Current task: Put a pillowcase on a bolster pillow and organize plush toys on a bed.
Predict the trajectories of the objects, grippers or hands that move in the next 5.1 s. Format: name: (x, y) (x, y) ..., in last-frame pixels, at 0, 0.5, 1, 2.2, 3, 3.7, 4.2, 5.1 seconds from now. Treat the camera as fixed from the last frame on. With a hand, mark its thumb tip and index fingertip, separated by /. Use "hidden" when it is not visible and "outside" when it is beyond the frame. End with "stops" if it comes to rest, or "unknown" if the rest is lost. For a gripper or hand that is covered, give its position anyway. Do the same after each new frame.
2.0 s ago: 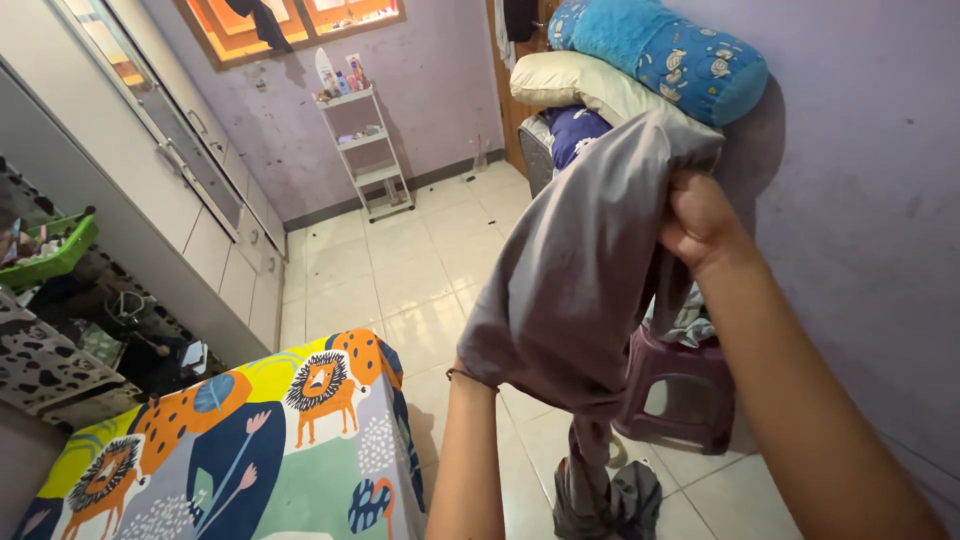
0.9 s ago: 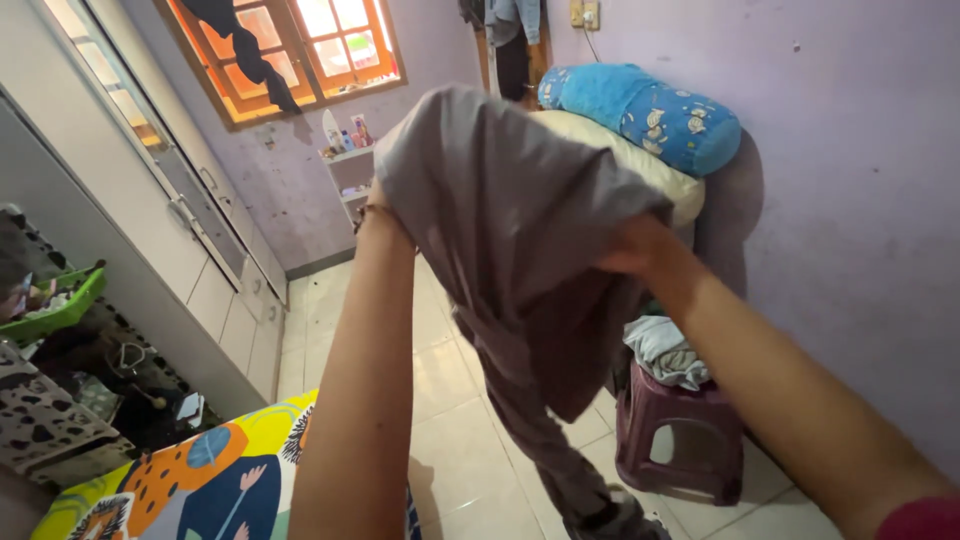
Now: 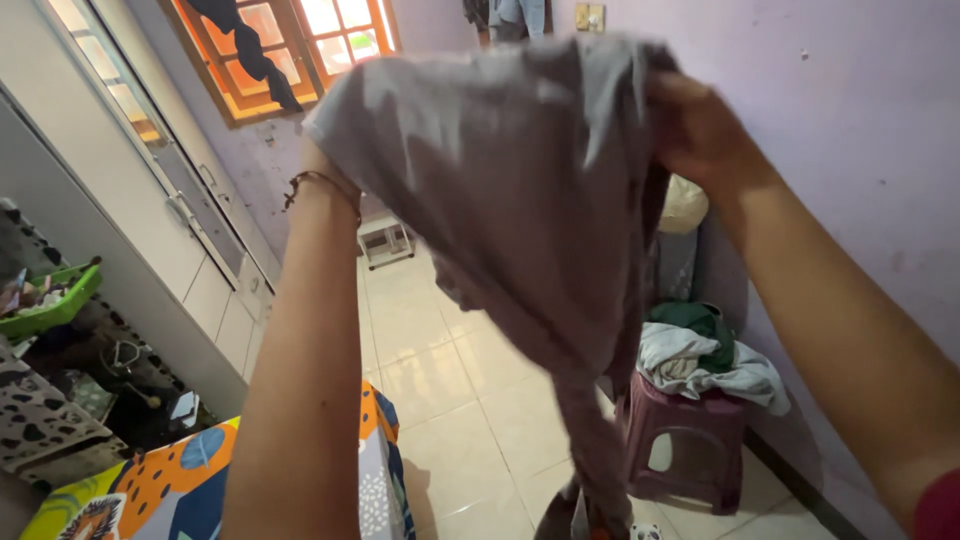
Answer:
gray cloth with an orange stripe: (518, 218) (504, 232) (499, 242) (506, 279) (533, 267) (538, 314) (536, 316) (539, 293)
left hand: (366, 88)/(383, 79) (349, 70)/(371, 69) (350, 83)/(371, 88) (333, 136)/(346, 135) (388, 158)/(381, 137) (384, 187)/(400, 187) (367, 186)/(376, 191) (371, 200)/(372, 198)
right hand: (667, 65)/(636, 65) (672, 53)/(642, 62) (670, 45)/(661, 63) (612, 109)/(600, 125) (666, 60)/(647, 73) (654, 125)/(644, 141) (639, 133)/(632, 155) (667, 78)/(651, 80)

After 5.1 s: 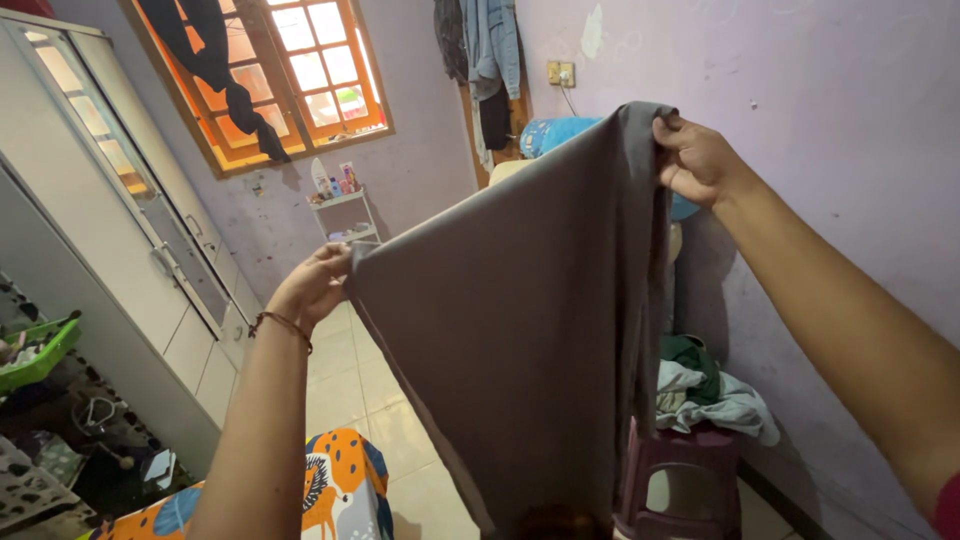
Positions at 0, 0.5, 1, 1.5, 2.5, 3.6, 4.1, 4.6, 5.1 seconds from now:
gray cloth with an orange stripe: (533, 345) (554, 344) (510, 340) (497, 340) (489, 352) (486, 329) (494, 362) (491, 371) (486, 361)
left hand: (348, 250)/(350, 247) (376, 266)/(397, 275) (311, 205)/(320, 207) (310, 155)/(316, 156) (287, 152)/(293, 159) (275, 190)/(280, 182) (299, 223)/(310, 226) (300, 247)/(313, 249) (281, 222)/(294, 221)
right hand: (656, 118)/(640, 119) (654, 107)/(637, 107) (663, 118)/(654, 126) (668, 144)/(668, 150) (651, 182)/(645, 170) (676, 98)/(668, 100) (653, 150)/(649, 169) (624, 174)/(622, 183) (649, 144)/(643, 148)

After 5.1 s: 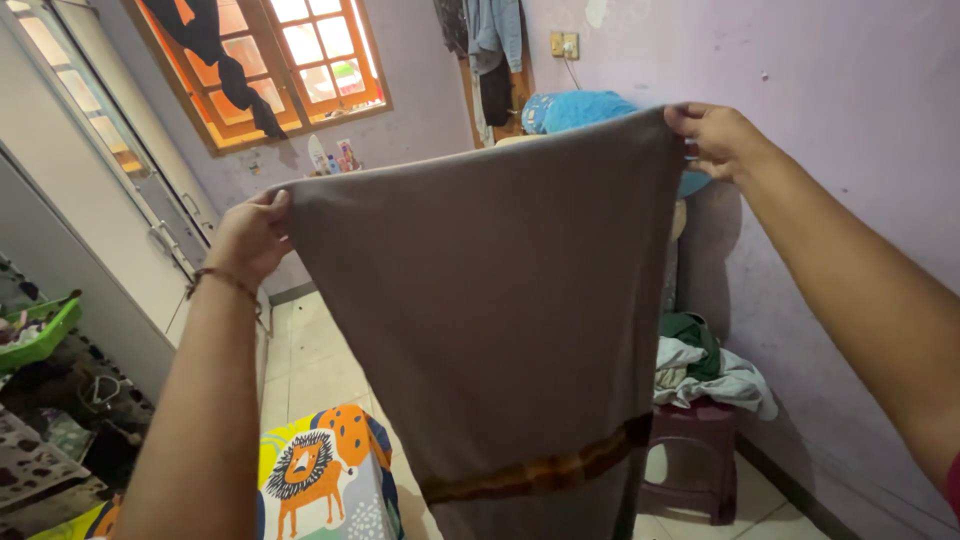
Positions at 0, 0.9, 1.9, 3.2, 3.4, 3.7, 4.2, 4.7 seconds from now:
gray cloth with an orange stripe: (495, 337) (529, 341) (537, 307) (541, 345) (523, 292) (551, 318) (567, 297) (558, 311)
left hand: (285, 198)/(297, 197) (296, 228)/(311, 228) (314, 207)/(319, 187) (311, 245)/(320, 237) (268, 212)/(276, 204) (327, 229)/(340, 227) (327, 240)/(334, 219) (320, 227)/(319, 215)
right hand: (664, 113)/(657, 117) (670, 126)/(660, 137) (698, 57)/(685, 65) (683, 121)/(679, 132) (677, 67)/(665, 72) (680, 87)/(673, 92) (698, 44)/(695, 44) (707, 80)/(708, 95)

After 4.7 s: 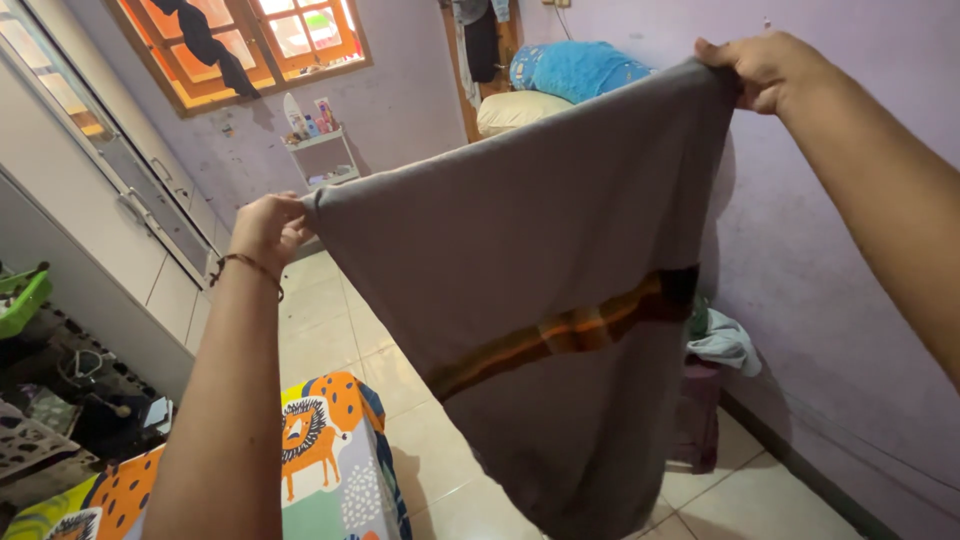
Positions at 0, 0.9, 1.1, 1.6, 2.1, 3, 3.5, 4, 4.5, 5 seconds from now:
gray cloth with an orange stripe: (547, 285) (526, 298) (525, 306) (519, 313) (526, 305) (520, 286) (516, 309) (516, 322) (498, 284) (525, 378)
left hand: (300, 205)/(299, 192) (298, 176)/(294, 168) (301, 173)/(298, 167) (302, 173)/(296, 160) (307, 178)/(302, 165) (309, 166)/(311, 173) (319, 187)/(323, 193) (342, 221)/(344, 205) (292, 172)/(296, 162) (357, 307)/(366, 312)
right hand: (697, 44)/(697, 60) (706, 84)/(701, 98) (705, 90)/(700, 104) (699, 101)/(700, 114) (714, 93)/(714, 103) (670, 78)/(669, 84) (672, 104)/(680, 109) (655, 154)/(642, 143) (675, 107)/(670, 103) (643, 233)/(641, 244)

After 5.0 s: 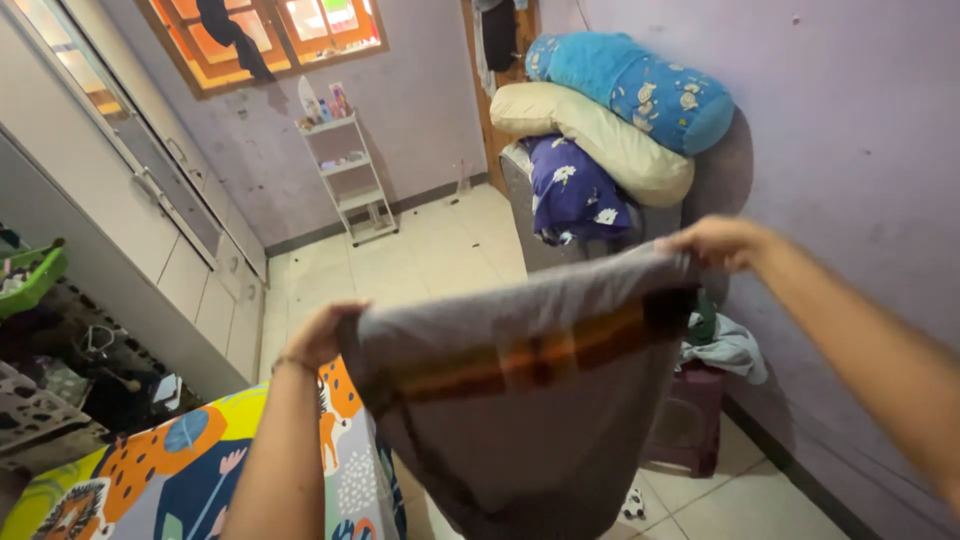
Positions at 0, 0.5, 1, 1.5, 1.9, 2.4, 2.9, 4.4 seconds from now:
gray cloth with an orange stripe: (528, 382) (519, 347) (493, 287) (510, 311) (522, 355) (398, 442) outside outside
left hand: (363, 300)/(372, 305) (355, 307)/(365, 305) (313, 262)/(321, 248) (306, 251)/(313, 249) (267, 323)/(275, 321) outside/(12, 535) outside outside
right hand: (663, 240)/(660, 252) (625, 232)/(632, 234) (637, 170)/(629, 175) (684, 160)/(665, 156) (637, 180)/(630, 180) (472, 230)/(464, 233) (241, 287)/(243, 291) (417, 511)/(414, 512)

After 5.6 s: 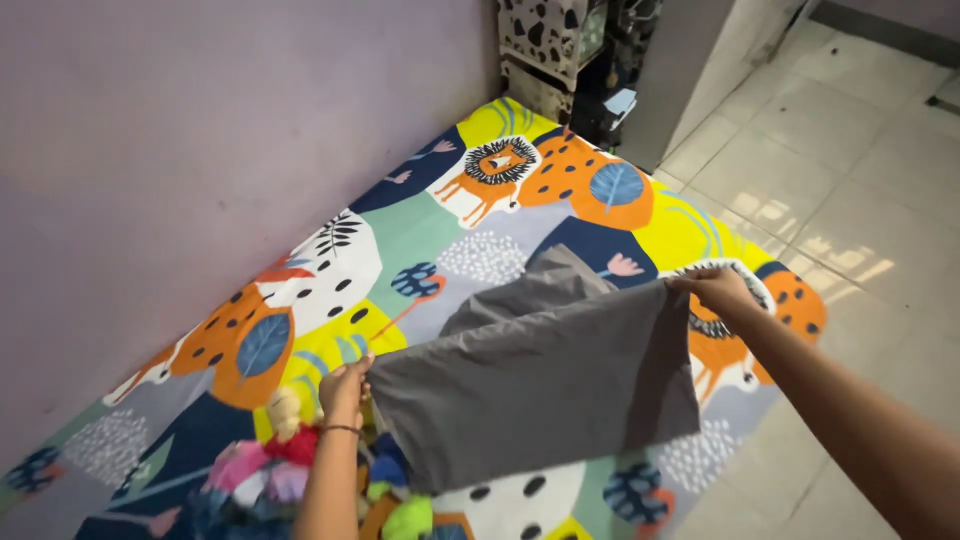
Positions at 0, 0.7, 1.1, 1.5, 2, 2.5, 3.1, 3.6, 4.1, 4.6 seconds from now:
gray cloth with an orange stripe: (537, 375) (538, 321) (543, 314) (538, 309) (537, 306) (547, 302) (512, 378) outside outside outside
left hand: (369, 353)/(365, 369) (403, 289)/(393, 291) (451, 348)/(400, 349) (458, 358)/(419, 326) (465, 366)/(430, 375) (453, 359)/(451, 375) (313, 449)/(321, 443) outside outside outside
right hand: (670, 283)/(681, 289) (625, 230)/(628, 236) (634, 301)/(660, 289) (644, 336)/(652, 334) (648, 331)/(656, 332) (669, 290)/(666, 294) (628, 243)/(624, 250) (380, 328)/(382, 338) (18, 534)/(33, 535) outside

